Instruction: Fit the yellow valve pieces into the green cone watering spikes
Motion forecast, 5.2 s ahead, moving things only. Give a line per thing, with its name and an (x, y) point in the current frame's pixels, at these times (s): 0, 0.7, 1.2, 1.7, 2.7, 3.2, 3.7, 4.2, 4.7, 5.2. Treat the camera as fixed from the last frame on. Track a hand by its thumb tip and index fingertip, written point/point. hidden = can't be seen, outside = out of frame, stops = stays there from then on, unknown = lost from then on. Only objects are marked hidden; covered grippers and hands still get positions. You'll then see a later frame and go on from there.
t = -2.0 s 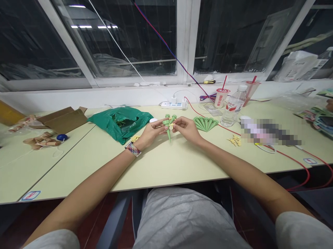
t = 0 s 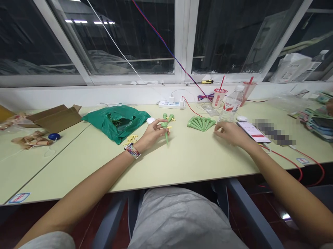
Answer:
yellow valve body: (169, 129) (169, 131) (170, 132) (171, 132) (172, 133) stops
left hand: (169, 129)/(167, 122) (171, 132)/(169, 124) (172, 132)/(168, 125) (173, 134)/(169, 126) (175, 136)/(170, 127) stops
right hand: (215, 132)/(215, 133) (172, 129)/(174, 129) (173, 131)/(173, 131) (173, 128)/(176, 136) (174, 130)/(177, 138) (174, 130)/(178, 138) (174, 131)/(177, 137) (174, 129)/(178, 137) (174, 132)/(176, 138) (173, 133)/(176, 137)

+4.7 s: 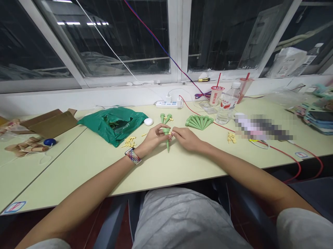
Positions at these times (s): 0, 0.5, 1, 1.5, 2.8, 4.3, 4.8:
green cone watering spike: (168, 140) (167, 139) (170, 131) (168, 123) (171, 120) stops
green cone watering spike: (193, 126) (193, 126) hidden hidden (187, 127) (145, 125) (159, 129)
yellow valve body: (170, 134) (170, 135) (174, 130) hidden (175, 121) hidden hidden
yellow valve pin: (172, 133) (172, 134) hidden hidden (176, 122) hidden hidden
yellow valve body: hidden hidden hidden hidden hidden (167, 135) (165, 125)
left hand: (174, 137)/(170, 129) (173, 136)/(170, 129) (165, 130)/(163, 123) (160, 129)/(160, 126) (162, 129)/(161, 128) (144, 118)/(149, 114) (160, 124)/(162, 122)
right hand: (172, 132)/(175, 138) (172, 133)/(175, 137) (174, 127)/(177, 129) (174, 122)/(176, 121) (189, 127)/(191, 129) (167, 133)/(164, 134) (166, 124)/(168, 125)

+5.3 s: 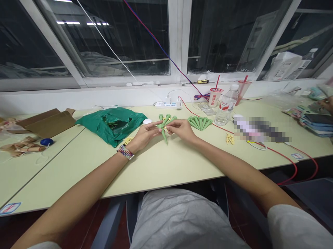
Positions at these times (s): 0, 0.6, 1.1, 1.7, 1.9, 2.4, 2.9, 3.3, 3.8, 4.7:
yellow valve pin: hidden hidden hidden hidden (224, 140) (181, 130) (172, 131) (169, 132) stops
left hand: (162, 130)/(163, 122) (163, 131)/(160, 129) (164, 133)/(161, 129) (163, 129)/(160, 125) (163, 130)/(159, 125) (165, 132)/(160, 126) (167, 133)/(162, 127) stops
right hand: (165, 128)/(166, 128) (165, 131)/(167, 128) (163, 132)/(167, 130) (233, 138)/(227, 138) (228, 139)/(223, 139) (184, 132)/(183, 130) (175, 133)/(174, 132) (170, 134)/(170, 135) stops

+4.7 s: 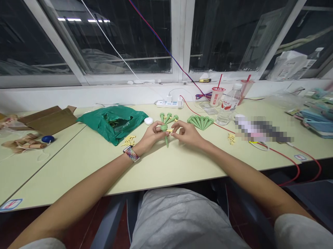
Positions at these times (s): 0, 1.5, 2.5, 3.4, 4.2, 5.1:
green cone watering spike: (166, 136) (167, 136) (172, 124) stops
green cone watering spike: (195, 124) (195, 124) hidden hidden (189, 123) (156, 122)
yellow valve body: (168, 133) (170, 134) hidden (179, 126) stops
yellow valve pin: (171, 132) (172, 133) hidden (180, 126) stops
left hand: (170, 132)/(165, 126) (173, 136)/(167, 128) (163, 131)/(163, 129) (162, 131)/(163, 129) (163, 131)/(163, 129) (156, 120)/(156, 115)
right hand: (171, 133)/(173, 132) (172, 132)/(175, 138) (180, 125)/(180, 127) (191, 122)/(192, 123) (190, 126)/(193, 125) (160, 131)/(163, 134)

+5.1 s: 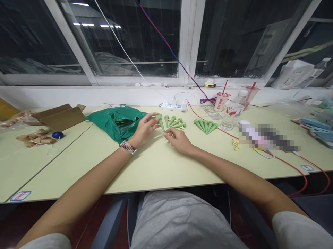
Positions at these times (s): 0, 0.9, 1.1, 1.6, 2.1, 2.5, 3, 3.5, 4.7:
green cone watering spike: (162, 124) (145, 117) (151, 119) (170, 134) (170, 134) (170, 136) (172, 137) (170, 136) (168, 137)
left hand: (161, 121)/(161, 117) (144, 114)/(142, 113) (151, 118)/(151, 113) (168, 131)/(170, 124) (169, 131)/(171, 125) (169, 132)/(170, 126) (171, 133)/(170, 127) stops
right hand: (164, 133)/(167, 135) (157, 146)/(154, 148) (174, 142)/(169, 144) (174, 128)/(175, 128) (174, 129)/(174, 129) (175, 131)/(174, 131) (174, 132)/(174, 132) (172, 132)/(173, 131) (187, 135)/(188, 136)

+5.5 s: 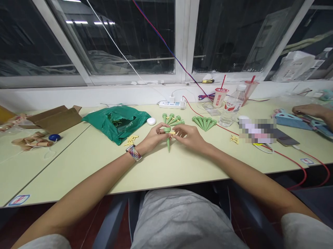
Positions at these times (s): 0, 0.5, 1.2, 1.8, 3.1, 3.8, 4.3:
green cone watering spike: (168, 138) (168, 138) (169, 140) (169, 140) (175, 128) stops
yellow valve body: (171, 133) (172, 134) (171, 136) (172, 136) (178, 133) stops
left hand: (172, 135)/(170, 128) (172, 134)/(170, 128) (173, 136)/(172, 130) (174, 136)/(173, 130) (164, 129)/(164, 127) stops
right hand: (173, 135)/(173, 134) (175, 134)/(176, 136) (174, 135)/(179, 140) (175, 134)/(179, 141) (183, 130)/(181, 130) (182, 130)/(181, 128) (197, 127)/(195, 124)

